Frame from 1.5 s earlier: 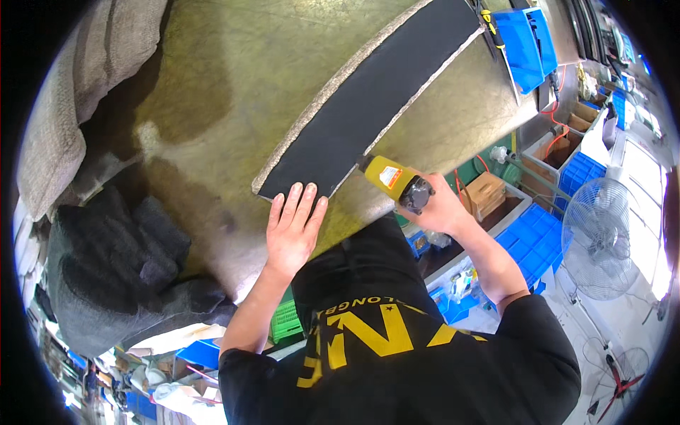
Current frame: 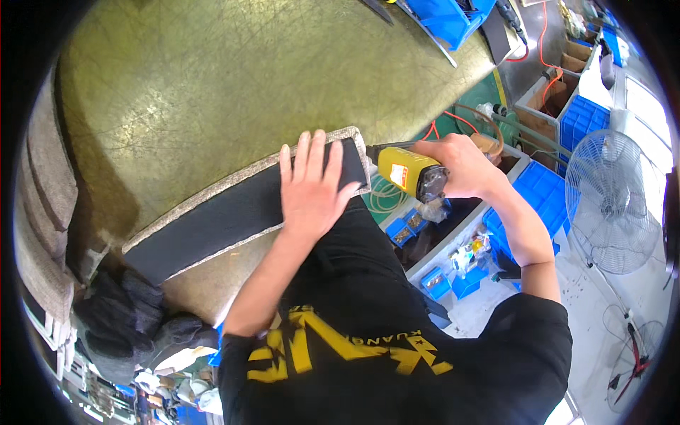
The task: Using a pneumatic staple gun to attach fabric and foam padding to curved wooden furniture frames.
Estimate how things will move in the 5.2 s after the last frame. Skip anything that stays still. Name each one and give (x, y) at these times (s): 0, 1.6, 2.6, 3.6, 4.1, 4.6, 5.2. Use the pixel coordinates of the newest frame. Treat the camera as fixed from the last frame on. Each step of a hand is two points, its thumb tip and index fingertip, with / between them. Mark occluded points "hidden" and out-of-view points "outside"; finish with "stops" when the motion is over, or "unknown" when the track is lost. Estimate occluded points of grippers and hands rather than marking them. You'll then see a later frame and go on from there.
yellow pneumatic staple gun: (410, 173) (410, 191) (196, 101) stops
beige upholstered panel with black backing: (246, 205) (241, 211) (235, 227) (230, 230) (235, 222) stops
left hand: (348, 189)/(334, 146) (328, 216)/(314, 153) (203, 237)/(189, 239) (194, 229)/(188, 233) (194, 222)/(181, 221) (192, 220)/(178, 220) (185, 219)/(182, 223)
right hand: (432, 180)/(414, 159) (432, 201)/(413, 180) (186, 187)/(171, 182) (183, 195)/(177, 191) (178, 185)/(170, 185) (180, 178)/(168, 183) (176, 183)/(170, 175)

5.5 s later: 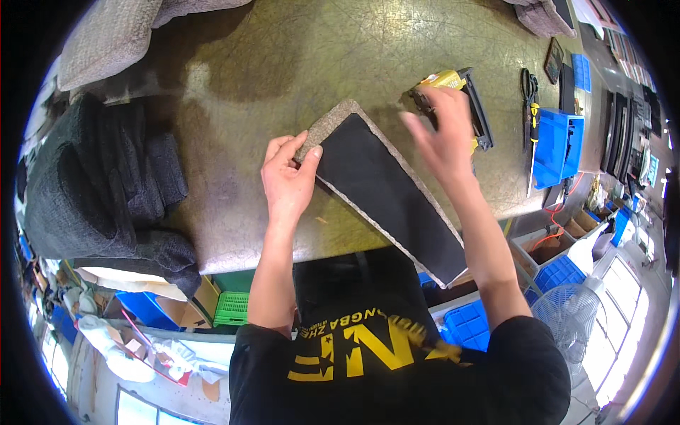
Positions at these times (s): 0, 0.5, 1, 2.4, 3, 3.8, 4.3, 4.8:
yellow pneumatic staple gun: (446, 87) (454, 102) (410, 137) (366, 210) (444, 231) (354, 212) (349, 216) (390, 259)
beige upholstered panel with black backing: (385, 193) (386, 199) (377, 202) (374, 184) (426, 180) (419, 148) (428, 145) (414, 157)
left hand: (317, 154)/(306, 136) (322, 158)/(311, 141) (326, 156)/(313, 139) (313, 153)/(312, 139) (307, 155)/(291, 152) (315, 194)/(310, 174) (317, 191)/(313, 174) (317, 175)/(308, 180)
right hand: (409, 120)/(426, 92) (462, 129)/(472, 98) (405, 183)/(398, 159) (373, 241)/(377, 218) (433, 251)/(440, 245) (346, 239)/(353, 226) (349, 244)/(355, 223) (382, 278)/(384, 266)

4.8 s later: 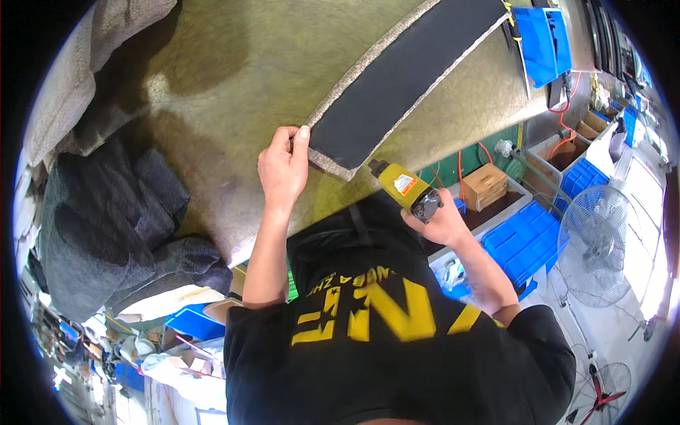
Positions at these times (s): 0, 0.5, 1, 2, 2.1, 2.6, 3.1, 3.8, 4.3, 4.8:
yellow pneumatic staple gun: (406, 189) (391, 193) (484, 144) (463, 80) (461, 80) (459, 83) (457, 79) (488, 62) stops
beige upholstered panel with black backing: (395, 80) (405, 71) (434, 73) hidden hidden hidden hidden hidden hidden hidden
curved wooden panel with loose beige fabric cover: (58, 93) (58, 93) (58, 93) (58, 93) (58, 93) (58, 93) hidden (310, 112) (312, 126) (327, 164)
left hand: (305, 130)/(299, 138) (307, 134)/(295, 140) (324, 187)/(320, 168) unknown
right hand: (404, 212)/(403, 199) (397, 214)/(400, 196) (473, 163)/(474, 159) (476, 110)/(478, 82) (475, 112)/(477, 83) (474, 111)/(477, 82) (472, 109)/(474, 80) (496, 84)/(502, 60) (361, 40)/(361, 10) (396, 69)/(392, 50)

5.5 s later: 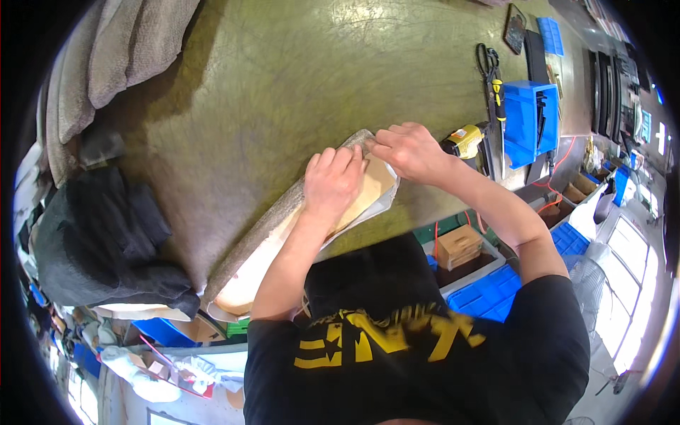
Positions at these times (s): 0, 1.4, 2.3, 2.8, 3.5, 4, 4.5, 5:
yellow pneumatic staple gun: (465, 142) (398, 162) (458, 178) (463, 165) (445, 148) stops
curved wooden panel with loose beige fabric cover: (292, 228) (284, 234) (353, 208) (388, 77) (328, 103) (333, 149) (319, 153) (354, 143)
left hand: (360, 164)/(359, 150) (366, 175)/(365, 165) (354, 192)/(341, 152) (373, 57)/(344, 10) (262, 240)/(250, 236) (278, 244)/(270, 235) (284, 238)/(271, 227) (296, 263)/(284, 249)
right hand: (385, 158)/(373, 148) (405, 199)/(412, 189) (465, 200)/(461, 175) (470, 188)/(471, 158) (402, 213)/(393, 195) (317, 240)/(301, 211) (314, 240)/(302, 207) (312, 206)/(324, 197)

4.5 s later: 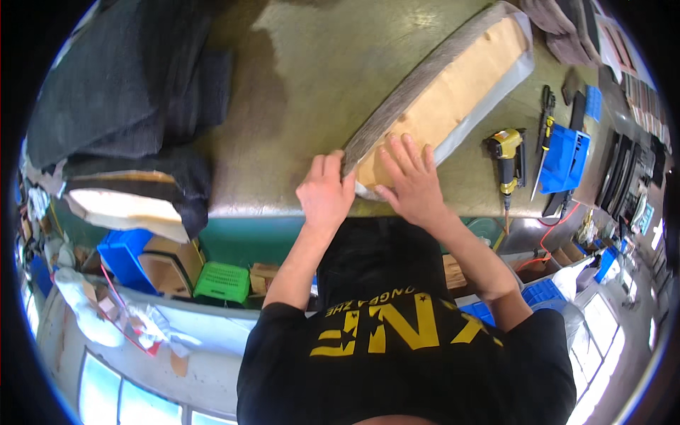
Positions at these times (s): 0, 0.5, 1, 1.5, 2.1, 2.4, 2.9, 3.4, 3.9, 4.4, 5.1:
curved wooden panel with loose beige fabric cover: (444, 98) (462, 101) (451, 130) (410, 128) (401, 158) (420, 160) (433, 169) (434, 176) (422, 173) (424, 168) (434, 157)
left hand: (352, 174)/(345, 157) (354, 205)/(357, 180) (357, 213)/(357, 212) (321, 240)/(312, 240) (315, 240)/(306, 235) (321, 243)/(314, 237) (322, 234)/(322, 235) (331, 237)/(319, 249) (329, 233)/(323, 241) (326, 232)/(319, 245) (319, 248)/(309, 245)
right hand: (379, 188)/(384, 150) (406, 146)/(410, 147) (413, 197)/(404, 199) (411, 215)/(416, 218) (467, 95)/(472, 76) (386, 217)/(379, 178) (345, 259)/(333, 227) (343, 257)/(342, 229) (411, 173)/(419, 159) (466, 122)/(476, 129) (361, 223)/(377, 203)

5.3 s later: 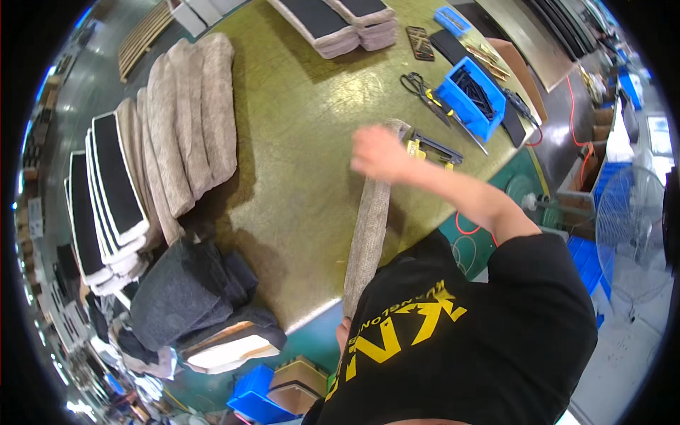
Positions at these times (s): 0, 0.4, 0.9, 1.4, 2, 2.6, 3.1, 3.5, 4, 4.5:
curved wooden panel with loose beige fabric cover: (371, 223) (369, 220) (366, 215) (351, 223) (352, 226) (349, 233) (354, 235) (356, 232) (352, 218) (368, 224)
left hand: (351, 321)/(350, 324) (345, 322)/(347, 329) (332, 321)/(341, 331) (347, 304)/(345, 308) (345, 309)/(345, 307) (353, 310)/(350, 306) (352, 308)/(351, 307) (353, 307)/(352, 312) (357, 305)/(341, 301) (391, 314)/(373, 312)
right hand: (354, 170)/(364, 162) (355, 191)/(381, 186) (341, 279)/(355, 260) (363, 268)/(348, 263) (352, 265)/(339, 249) (354, 259)/(348, 235) (351, 263)/(346, 240) (360, 299)/(351, 297) (359, 303)/(354, 300) (368, 245)/(374, 229)

